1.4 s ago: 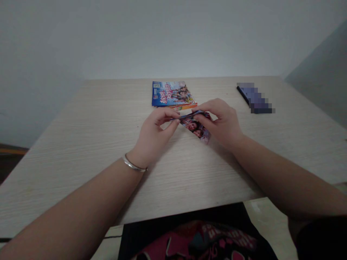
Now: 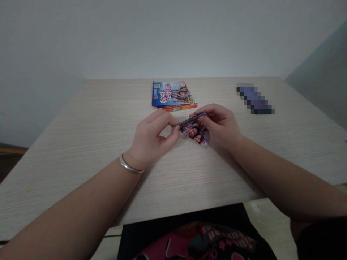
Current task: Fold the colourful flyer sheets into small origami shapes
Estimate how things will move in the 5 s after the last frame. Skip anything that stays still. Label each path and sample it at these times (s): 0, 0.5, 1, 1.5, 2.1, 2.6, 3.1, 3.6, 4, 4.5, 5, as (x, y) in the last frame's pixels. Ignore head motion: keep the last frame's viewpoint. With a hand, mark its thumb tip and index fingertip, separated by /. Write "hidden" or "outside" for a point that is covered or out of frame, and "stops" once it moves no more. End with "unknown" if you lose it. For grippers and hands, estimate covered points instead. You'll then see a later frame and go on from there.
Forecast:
folded colourful flyer: (194, 129) (193, 135) (193, 137) (192, 140) (190, 137) (189, 137) (188, 138) (188, 136) (187, 117) (189, 114) (190, 117)
left hand: (177, 127)/(179, 129) (181, 131)/(179, 133) (180, 130)/(182, 132) (180, 130)/(179, 135) (179, 127)/(179, 130) (179, 126)/(176, 132) (181, 127)/(178, 134) (179, 125)/(176, 132) (173, 118)/(175, 120) (177, 123)/(177, 123) (173, 120)/(173, 121)
right hand: (196, 119)/(193, 116) (193, 126)/(188, 122) (193, 127)/(190, 126) (189, 127)/(188, 128) (189, 125)/(187, 126) (189, 124)/(188, 125) (190, 128)/(190, 127) (191, 127)/(189, 122) (192, 119)/(195, 104) (190, 123)/(194, 98) (196, 117)/(192, 116)

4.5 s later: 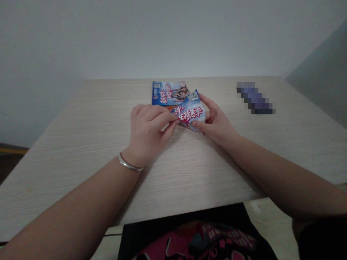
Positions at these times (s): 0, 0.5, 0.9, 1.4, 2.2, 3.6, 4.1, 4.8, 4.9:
folded colourful flyer: (189, 113) (189, 116) (188, 109) (185, 120) (189, 126) (186, 123) (184, 121) (182, 119) (185, 121)
left hand: (176, 122)/(176, 123) (173, 119)/(173, 120) (174, 118)/(171, 104) (175, 126)/(177, 120) (181, 142)/(188, 137) (176, 134)/(179, 134) (172, 130)/(172, 132) (184, 130)/(183, 124) (183, 132)/(184, 127)
right hand: (189, 123)/(193, 97) (195, 116)/(191, 116) (196, 118)/(193, 115) (200, 122)/(200, 111) (198, 125)/(192, 114) (192, 135)/(187, 122) (195, 130)/(189, 125) (192, 132)/(192, 125) (197, 131)/(195, 121)

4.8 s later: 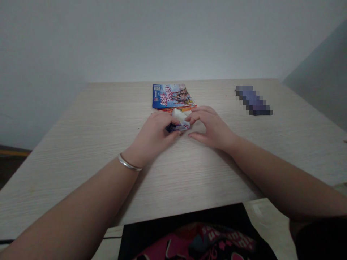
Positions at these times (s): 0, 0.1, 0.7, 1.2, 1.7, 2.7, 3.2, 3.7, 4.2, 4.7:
folded colourful flyer: (180, 121) (183, 123) (182, 125) (185, 129) (186, 129) (184, 125) (185, 125) (188, 123) (189, 120) (187, 128)
left hand: (181, 133)/(181, 126) (180, 134)/(181, 130) (177, 132)/(177, 125) (177, 144)/(179, 140) (178, 145)/(181, 146) (176, 129)/(185, 114) (190, 134)/(193, 122) (188, 131)/(191, 131) (183, 124)/(186, 126) (177, 127)/(173, 109)
right hand: (189, 134)/(190, 128) (194, 133)/(192, 124) (196, 129)/(193, 128) (198, 129)/(195, 131) (201, 127)/(197, 131) (189, 129)/(189, 127) (186, 123)/(188, 124) (185, 118)/(195, 122) (188, 120)/(192, 100) (188, 124)/(190, 113)

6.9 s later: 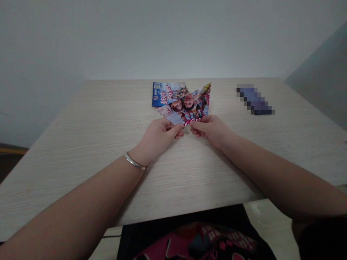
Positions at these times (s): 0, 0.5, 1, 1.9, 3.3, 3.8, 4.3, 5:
folded colourful flyer: (187, 108) (187, 108) (185, 113) (185, 115) (189, 123) (186, 122) (184, 119) (185, 122)
left hand: (183, 125)/(181, 137) (180, 125)/(179, 134) (177, 125)/(177, 122) (173, 119)/(173, 118) (181, 122)/(177, 125) (180, 120)/(176, 121) (184, 128)/(181, 123) (181, 122)/(178, 123)
right hand: (185, 125)/(191, 127) (187, 124)/(192, 123) (198, 122)/(200, 118) (195, 119)/(200, 115) (192, 130)/(190, 117) (191, 133)/(190, 124) (193, 128)/(190, 125) (193, 129)/(189, 127)

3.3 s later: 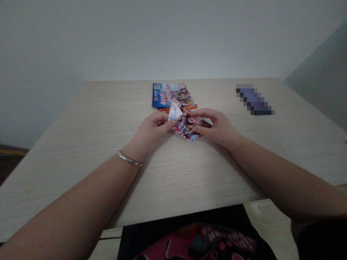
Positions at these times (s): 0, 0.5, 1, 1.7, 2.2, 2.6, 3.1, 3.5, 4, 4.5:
folded colourful flyer: (187, 123) (184, 122) (182, 119) (182, 122) (181, 121) (179, 117) (180, 121) (182, 126) (184, 120) (183, 121)
left hand: (179, 122)/(175, 125) (178, 120)/(175, 121) (182, 128)/(179, 123) (179, 122)/(176, 123) (181, 130)/(181, 121) (178, 125)/(167, 119) (184, 129)/(164, 88) (185, 135)/(167, 93) (180, 133)/(179, 112) (176, 143)/(187, 137)
right hand: (190, 130)/(188, 117) (189, 132)/(188, 123) (191, 128)/(188, 125) (190, 129)/(187, 126) (192, 128)/(190, 125) (194, 122)/(191, 120) (193, 124)/(190, 121) (192, 126)/(190, 123) (198, 126)/(194, 116) (200, 129)/(193, 130)

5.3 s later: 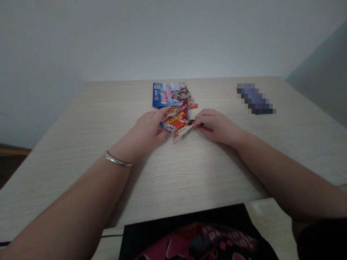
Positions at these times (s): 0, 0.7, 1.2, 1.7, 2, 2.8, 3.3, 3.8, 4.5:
folded colourful flyer: (179, 122) (182, 121) (183, 123) (183, 126) (182, 129) (181, 134) (181, 134) (183, 133) (186, 131)
left hand: (166, 131)/(173, 109) (169, 128)/(174, 125) (175, 128)/(172, 115) (175, 128)/(176, 117) (178, 128)/(177, 117) (181, 129)/(184, 119) (179, 126)/(171, 115) (181, 129)/(181, 119) (182, 138)/(184, 121)
right hand: (199, 128)/(192, 130) (195, 117)/(201, 104) (195, 120)/(193, 114) (191, 124)/(189, 115) (188, 124)/(186, 115) (184, 127)/(185, 118) (181, 130)/(188, 124) (181, 127)/(185, 124) (182, 123)/(185, 122)

